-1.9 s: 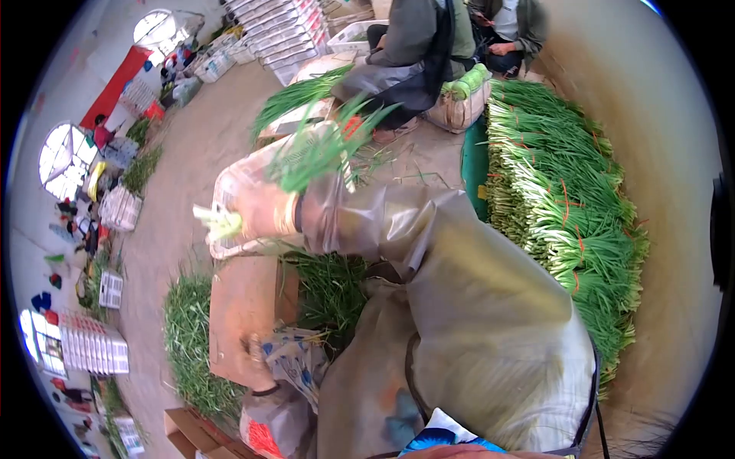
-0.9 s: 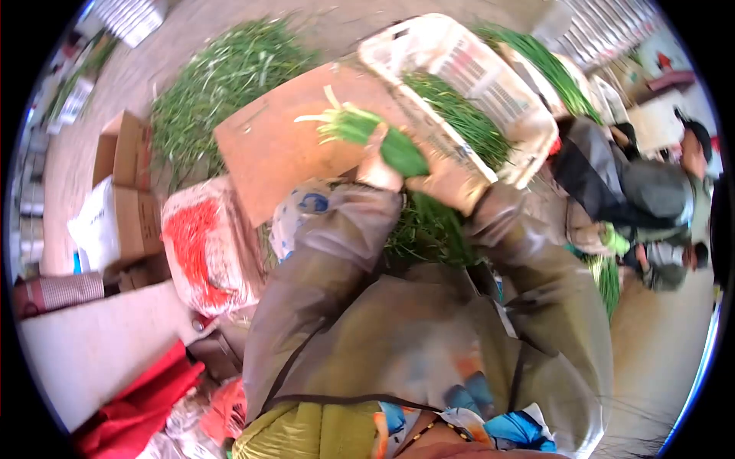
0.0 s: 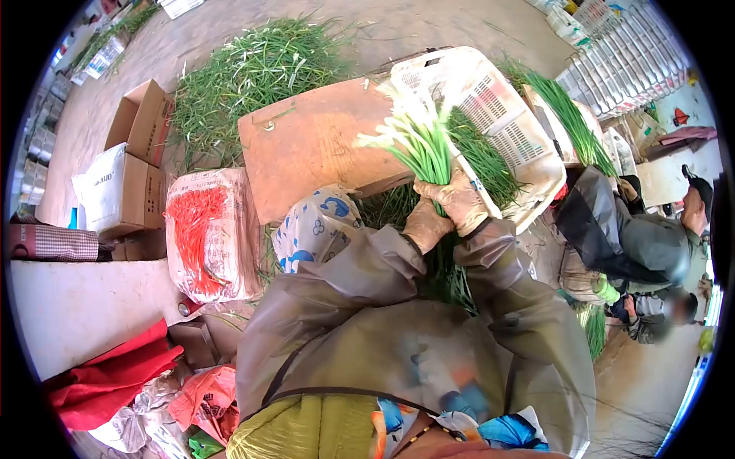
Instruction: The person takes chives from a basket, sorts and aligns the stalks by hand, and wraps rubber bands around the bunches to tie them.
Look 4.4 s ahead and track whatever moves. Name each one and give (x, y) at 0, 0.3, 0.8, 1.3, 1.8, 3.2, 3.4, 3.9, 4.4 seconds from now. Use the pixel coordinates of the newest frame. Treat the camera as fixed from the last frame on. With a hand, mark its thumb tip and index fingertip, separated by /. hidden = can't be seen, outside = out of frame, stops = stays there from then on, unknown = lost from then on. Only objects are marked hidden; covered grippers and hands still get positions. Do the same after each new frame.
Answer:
bunch of trimmed green chives with white ends: (436, 178) (517, 224) (448, 271) (444, 276) (438, 278) (463, 313) (456, 307) (452, 311) (425, 227)
left hand: (458, 215)/(446, 193) (436, 234)/(442, 194) (432, 212)/(453, 191) (408, 206)/(441, 186) (425, 216)/(453, 206) (462, 285)/(486, 259) (458, 279)/(478, 253) (450, 280)/(476, 239) (341, 152)/(358, 158)
right hand: (421, 186)/(435, 152) (493, 225)/(490, 198) (475, 220)/(480, 193) (686, 223)/(676, 216) (442, 173)/(438, 160) (474, 205)/(461, 190) (461, 217)/(445, 216) (525, 185)/(518, 179) (538, 244)/(542, 232)

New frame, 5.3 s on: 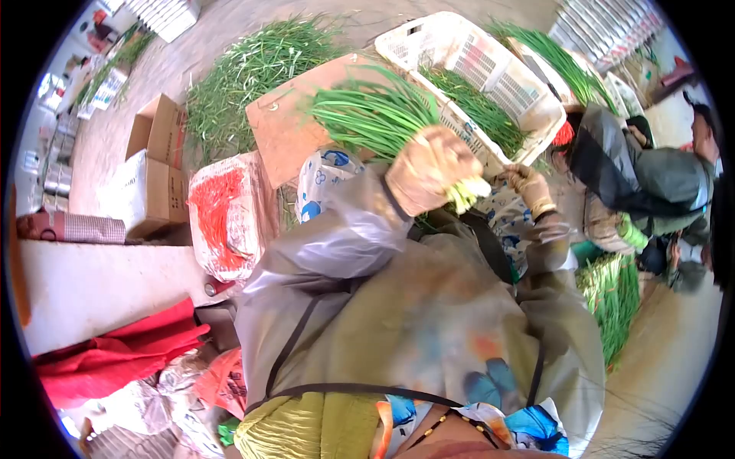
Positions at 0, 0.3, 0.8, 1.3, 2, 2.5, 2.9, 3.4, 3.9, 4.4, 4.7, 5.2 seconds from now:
bunch of trimmed green chives with white ends: (390, 124) (382, 137) (376, 145) (408, 174) (422, 189) (436, 182) (435, 190) (429, 196) (423, 197) (422, 195) (417, 204) (412, 206)
left hand: (461, 174)/(469, 168) (456, 166)/(460, 154) (441, 194)/(441, 187) (447, 234)/(450, 233) (453, 249)/(455, 250) (458, 260)/(462, 257) (459, 262)/(466, 258) (457, 263)/(464, 260) (455, 259)/(462, 258) (452, 257)/(458, 255) (447, 261)/(457, 258) (445, 258)/(455, 255)
right hand: (510, 173)/(507, 168) (494, 166)/(484, 136) (447, 125)/(437, 112) (441, 135)/(439, 135) (560, 137)/(555, 130) (467, 185)/(470, 180) (462, 176)/(459, 156) (443, 170)/(440, 163) (431, 193)/(439, 190) (462, 189)/(463, 189) (459, 198)/(462, 200) (465, 179)/(455, 185)

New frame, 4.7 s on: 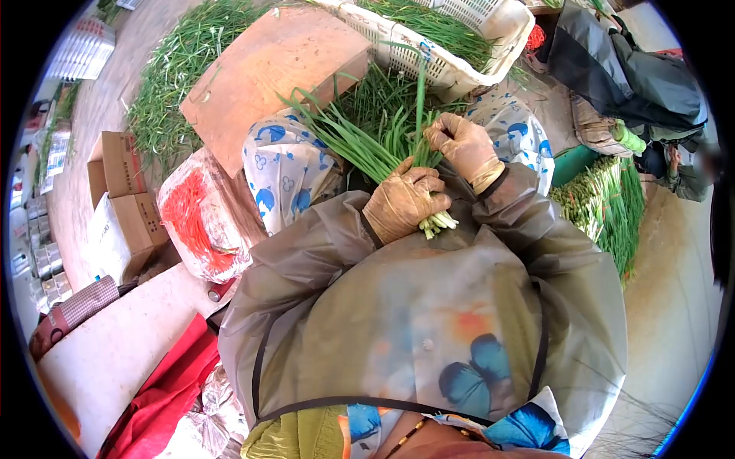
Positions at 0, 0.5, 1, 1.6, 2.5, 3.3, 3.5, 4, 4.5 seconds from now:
bunch of trimmed green chives with white ends: (381, 155) (375, 159) (319, 179) (289, 120) (344, 105) (340, 97) (348, 88) (321, 61) (303, 81)
thin red tie band: hidden hidden hidden hidden hidden (182, 128) (226, 82) (261, 53) (273, 48)
left hand: (432, 212)/(443, 206) (430, 209)/(440, 204) (263, 213)/(257, 195) (238, 114)/(226, 88) (217, 198)/(216, 196) (195, 131)/(196, 128) (267, 59)/(269, 59) (266, 64)/(262, 55) (297, 26)/(295, 18)
right hand: (430, 134)/(435, 135) (430, 112)/(420, 122) (448, 82)/(446, 84) (395, 32)/(387, 12) (337, 126)/(333, 101) (324, 109)/(325, 88) (329, 100)/(334, 78) (299, 56)/(307, 40) (290, 41)/(292, 32)

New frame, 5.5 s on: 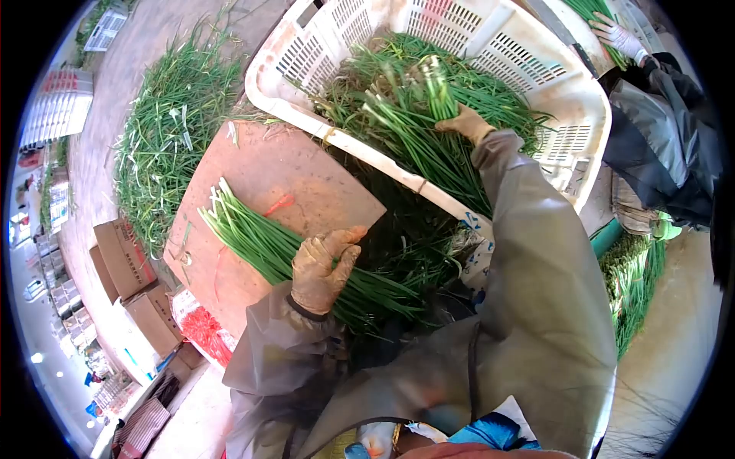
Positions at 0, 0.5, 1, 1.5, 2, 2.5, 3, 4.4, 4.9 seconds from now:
bunch of untrimmed chives with a yellow leaf: (436, 120) (477, 134) (507, 172) (492, 430) (441, 353) (431, 353) (375, 384) outside (356, 450)
left hand: (356, 248)/(358, 232) (407, 229)/(395, 191) (533, 188)/(529, 137) outside (437, 351)/(454, 332) (351, 318)/(408, 293) (394, 409)/(405, 365) outside/(332, 458) (391, 450)/(372, 442)
right hand: (434, 127)/(443, 112) (481, 148)/(484, 120) (476, 205)/(475, 165) (474, 396)/(558, 364) (434, 372)/(442, 334) (372, 364)/(376, 340) (434, 398)/(412, 367) (386, 454)/(372, 441) outside/(404, 450)

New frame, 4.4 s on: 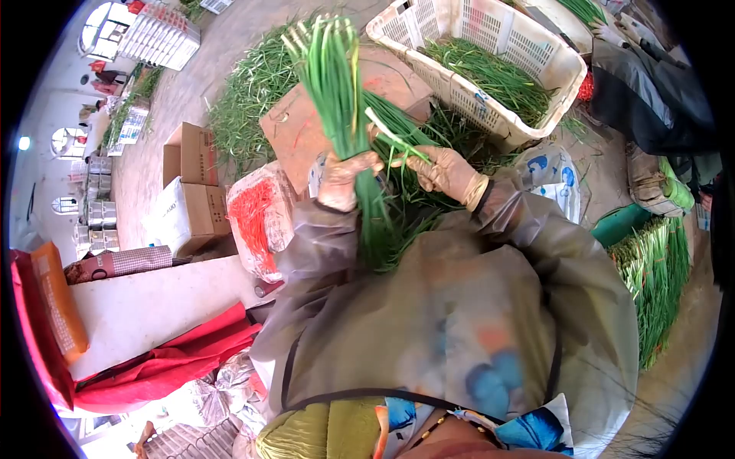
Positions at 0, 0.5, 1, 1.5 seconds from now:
bunch of untrimmed chives with a yellow leaf: (350, 138) (389, 125) (371, 138) (383, 179)
left hand: (373, 157)/(367, 128) (416, 153)/(403, 131) (387, 182)/(390, 153) (382, 232)/(403, 200)
right hand: (410, 160)/(399, 163) (424, 146)/(427, 135) (481, 109)/(479, 103) (414, 125)/(414, 120)

